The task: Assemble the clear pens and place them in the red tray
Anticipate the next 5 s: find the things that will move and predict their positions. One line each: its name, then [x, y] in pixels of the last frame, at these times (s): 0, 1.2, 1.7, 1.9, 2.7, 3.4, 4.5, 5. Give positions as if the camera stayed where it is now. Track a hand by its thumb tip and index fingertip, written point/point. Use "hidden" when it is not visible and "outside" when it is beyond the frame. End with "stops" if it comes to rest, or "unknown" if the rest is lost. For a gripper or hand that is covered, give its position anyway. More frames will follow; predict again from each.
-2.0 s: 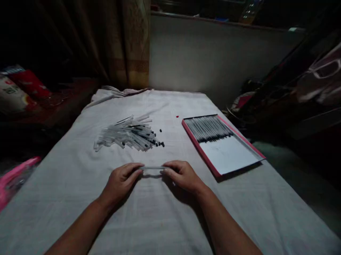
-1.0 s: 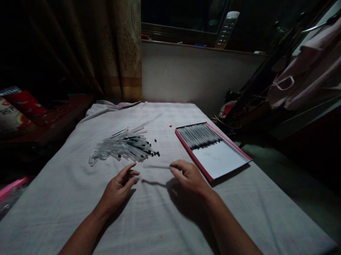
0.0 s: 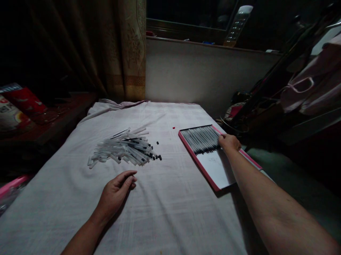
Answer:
clear pen barrel: hidden hidden [147, 149] [138, 171] [127, 171] [137, 166] stops
left hand: [135, 177]/[136, 173] [132, 175]/[136, 174] [129, 176]/[131, 167] [132, 179]/[133, 167] [128, 174]/[131, 168] [128, 175]/[131, 170] [129, 177]/[132, 172] [130, 177]/[133, 171]
right hand: [220, 137]/[220, 136] [145, 140]/[146, 138] [156, 147]/[155, 147] [148, 163]/[148, 162] [151, 140]/[149, 141] [171, 141]/[170, 144] [176, 139]/[175, 143] [153, 159]/[147, 160]

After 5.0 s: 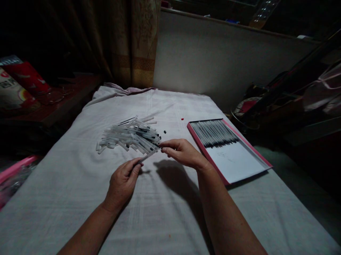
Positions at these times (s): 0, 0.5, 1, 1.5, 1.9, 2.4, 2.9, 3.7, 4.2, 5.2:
clear pen barrel: [148, 156] [147, 157] [148, 156] [146, 157] [145, 158] [147, 159] [147, 158] [148, 159] [147, 161] [118, 151]
small black end plug: hidden [168, 148] [159, 148] [156, 149] [156, 151] [157, 151] [157, 152] [158, 152] [145, 147] [116, 136]
left hand: [140, 165]/[142, 160] [140, 165]/[143, 160] [140, 165]/[143, 160] [140, 165]/[143, 160] [140, 166]/[143, 160] [141, 167]/[144, 161] [141, 167]/[144, 161] [141, 167]/[144, 161] [142, 168]/[144, 160] [120, 157]/[121, 155]
right hand: [164, 149]/[157, 149] [169, 150]/[169, 150] [159, 150]/[157, 148] [158, 151]/[154, 149] [156, 151]/[154, 154] [158, 153]/[156, 154] [157, 153]/[157, 155] [158, 153]/[158, 157] [156, 150]/[164, 160] [155, 147]/[152, 141]

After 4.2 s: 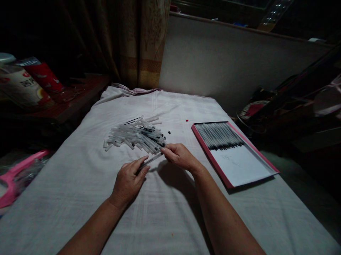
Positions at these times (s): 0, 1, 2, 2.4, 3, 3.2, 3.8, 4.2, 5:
clear pen barrel: [151, 159] [125, 148] [131, 153] [129, 159] [149, 169] [149, 169] [150, 171] [151, 171] [154, 162]
small black end plug: [150, 146] [123, 134] [128, 136] [114, 160] hidden hidden hidden hidden [138, 162]
clear pen cap: hidden hidden [166, 157] [168, 160] [169, 159] [168, 161] [162, 168] [159, 169] [174, 162]
left hand: [147, 166]/[149, 159] [126, 154]/[127, 152] [134, 155]/[136, 152] [136, 162]/[138, 156] [145, 171]/[151, 167] [145, 171]/[151, 168] [144, 168]/[148, 171] [146, 169]/[150, 172] [141, 160]/[140, 160]
right hand: [161, 149]/[169, 160] [160, 147]/[157, 141] [165, 158]/[162, 152] [167, 156]/[170, 158] [170, 161]/[165, 160] [168, 163]/[164, 162] [162, 166]/[159, 170] [161, 166]/[158, 168] [170, 164]/[169, 162]

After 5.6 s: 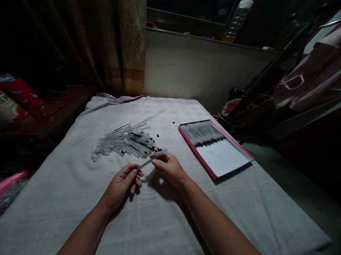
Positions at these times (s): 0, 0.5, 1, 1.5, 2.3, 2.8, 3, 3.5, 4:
clear pen barrel: [149, 161] [195, 128] hidden hidden hidden hidden hidden hidden hidden
clear pen cap: [161, 152] [192, 120] hidden hidden hidden hidden hidden hidden hidden
clear pen barrel: hidden hidden hidden hidden [152, 143] [141, 167] [131, 164] stops
left hand: [139, 170]/[140, 169] [140, 171]/[142, 169] [139, 171]/[141, 169] [137, 170]/[139, 168] [138, 171]/[139, 167] [141, 174]/[143, 169] [134, 169]/[136, 162] [130, 166]/[133, 160] [131, 166]/[133, 162]
right hand: [150, 162]/[150, 158] [193, 127]/[194, 124] [192, 130]/[191, 130] [159, 136]/[158, 136] [159, 143]/[157, 147] [142, 165]/[145, 171] [142, 150]/[143, 156] [142, 136]/[144, 136] [145, 136]/[146, 135]

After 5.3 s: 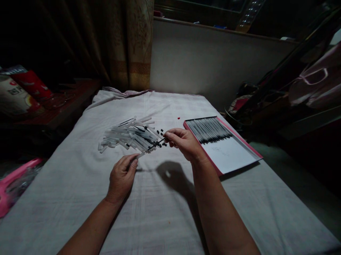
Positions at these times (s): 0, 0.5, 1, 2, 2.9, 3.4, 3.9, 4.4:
clear pen barrel: [139, 156] [139, 157] [130, 158] [124, 155] [124, 157] [142, 162] [148, 165] [147, 165]
clear pen barrel: [155, 132] [152, 133] [136, 145] hidden hidden hidden hidden hidden
small black end plug: hidden hidden hidden hidden [162, 132] [159, 155] [157, 163] [156, 164]
left hand: [136, 161]/[139, 156] [137, 161]/[140, 156] [131, 160]/[133, 156] [124, 157]/[125, 152] [128, 157]/[130, 153] [140, 165]/[142, 161] [145, 169]/[147, 165] [144, 169]/[147, 165]
right hand: [164, 134]/[164, 138] [158, 138]/[158, 142] [143, 152]/[139, 152] [133, 136]/[132, 135] [162, 136]/[160, 135] [160, 157]/[159, 152] [158, 166]/[155, 163] [158, 167]/[153, 165]

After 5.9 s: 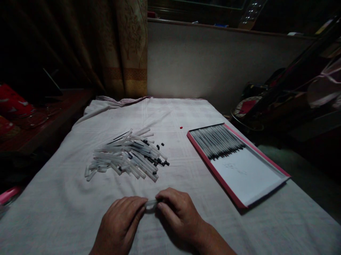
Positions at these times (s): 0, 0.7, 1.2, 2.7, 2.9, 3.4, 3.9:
right hand: [159, 205]/[155, 200] [160, 200]/[166, 214] [159, 205]/[153, 204] [162, 200]/[158, 200] [161, 203]/[157, 196] [160, 203]/[156, 196] [160, 201]/[157, 204]

